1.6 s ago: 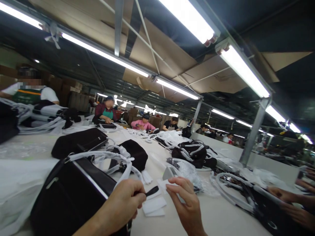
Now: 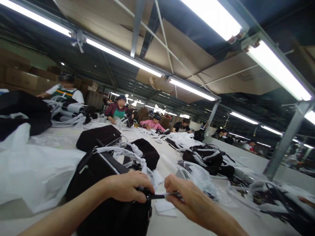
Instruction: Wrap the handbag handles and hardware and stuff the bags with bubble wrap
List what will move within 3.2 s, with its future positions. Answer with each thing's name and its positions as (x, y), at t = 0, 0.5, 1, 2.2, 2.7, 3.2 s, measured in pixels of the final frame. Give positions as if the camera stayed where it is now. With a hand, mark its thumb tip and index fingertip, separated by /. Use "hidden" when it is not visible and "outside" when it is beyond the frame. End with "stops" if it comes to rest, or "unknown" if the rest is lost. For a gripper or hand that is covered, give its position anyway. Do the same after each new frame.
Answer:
black handbag with white-wrapped handles: (106, 193) (104, 191) (73, 207) (20, 214) (13, 219) (21, 217)
small white wrapping paper strip: (171, 195) (164, 209) (124, 233) hidden hidden hidden
left hand: (142, 202)/(157, 198) (137, 206)/(149, 193) (102, 233)/(110, 217) unknown
right hand: (171, 195)/(168, 194) (150, 203)/(144, 181) (104, 223)/(103, 201) unknown

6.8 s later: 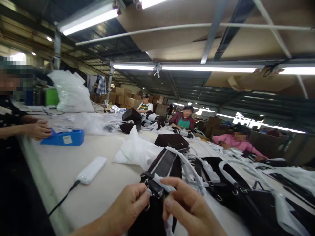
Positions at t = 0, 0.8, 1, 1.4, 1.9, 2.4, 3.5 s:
black handbag with white-wrapped handles: (161, 190) (157, 188) (156, 188) (155, 182) (156, 176) (152, 199) (155, 199)
small white wrapping paper strip: (149, 192) (145, 204) (146, 202) (140, 199) (137, 197) (145, 194) (148, 192)
left hand: (154, 192)/(148, 207) (153, 208)/(152, 215) (151, 203)/(152, 214) (148, 194)/(151, 204) (141, 192)/(143, 197) (146, 197)/(144, 202) (153, 195)/(140, 193)
right hand: (160, 198)/(157, 187) (157, 198)/(158, 195) (154, 197)/(154, 192) (146, 193)/(143, 194) (146, 189)/(141, 198) (147, 192)/(148, 188) (159, 200)/(152, 198)

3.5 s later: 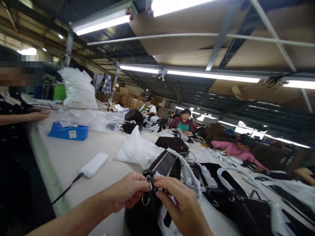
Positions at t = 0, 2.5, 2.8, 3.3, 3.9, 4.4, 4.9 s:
black handbag with white-wrapped handles: (157, 193) (161, 180) stops
small white wrapping paper strip: (150, 187) hidden (142, 182) (141, 179) (141, 177) (141, 178) (141, 179)
left hand: (155, 190)/(142, 187) (144, 189)/(148, 190) (139, 182)/(139, 189) (138, 182)/(138, 192) (138, 183)/(139, 192) (138, 183)/(139, 192) (138, 181)/(138, 190)
right hand: (160, 195)/(154, 192) (145, 174)/(148, 179) (149, 168)/(149, 174) (151, 162)/(145, 172) (147, 162)/(141, 164) (145, 170)/(144, 177) (151, 164)/(148, 171)

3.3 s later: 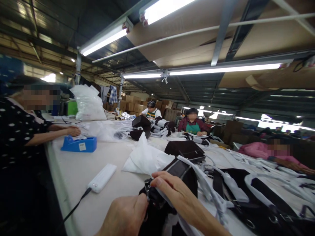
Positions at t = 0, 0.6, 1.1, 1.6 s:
right hand: (156, 177)/(151, 190) (152, 178)/(146, 179) (151, 187)/(150, 195) (157, 178)/(154, 187)

